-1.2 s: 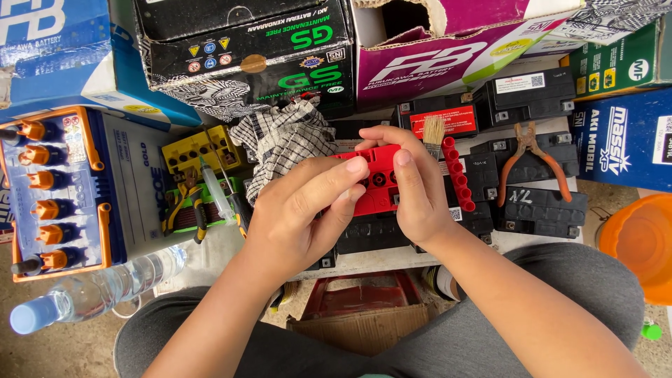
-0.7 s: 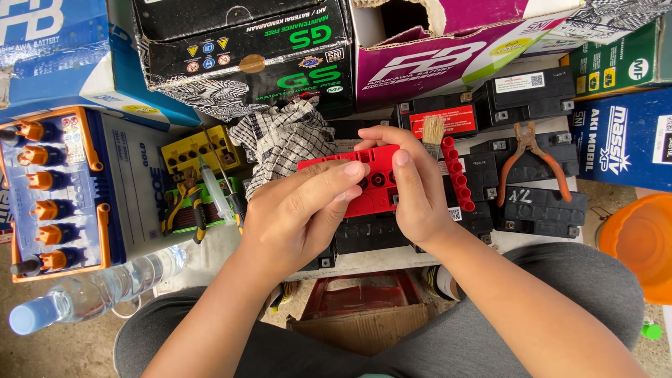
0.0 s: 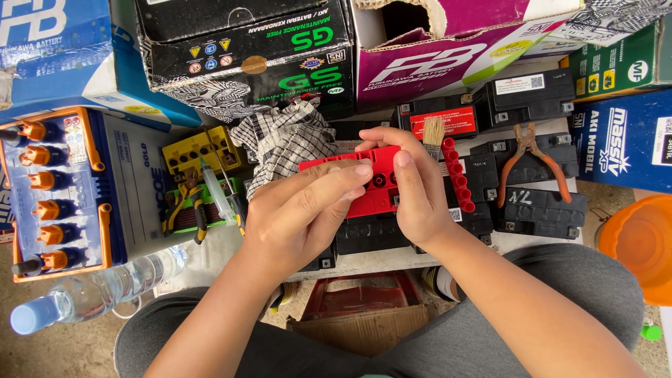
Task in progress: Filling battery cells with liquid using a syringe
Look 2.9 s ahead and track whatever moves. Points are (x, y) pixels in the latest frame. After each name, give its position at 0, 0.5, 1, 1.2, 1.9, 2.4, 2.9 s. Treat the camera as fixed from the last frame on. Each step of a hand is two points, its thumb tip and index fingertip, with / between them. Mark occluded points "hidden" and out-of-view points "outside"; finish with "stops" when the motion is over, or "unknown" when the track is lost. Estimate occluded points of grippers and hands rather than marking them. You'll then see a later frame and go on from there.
small clear plastic syringe: (353, 181) (346, 179) (338, 174) (338, 175) (339, 174) (343, 192) (344, 192)
left hand: (351, 189)/(361, 170) (341, 191)/(352, 164) (345, 196)/(340, 180) (343, 195)/(343, 181) (348, 196)/(345, 179) stops
right hand: (405, 154)/(365, 136) (403, 153)/(365, 135) (405, 154)/(367, 136) (404, 155)/(366, 136) (402, 155)/(367, 138) (390, 155)/(364, 137) (398, 155)/(367, 140)

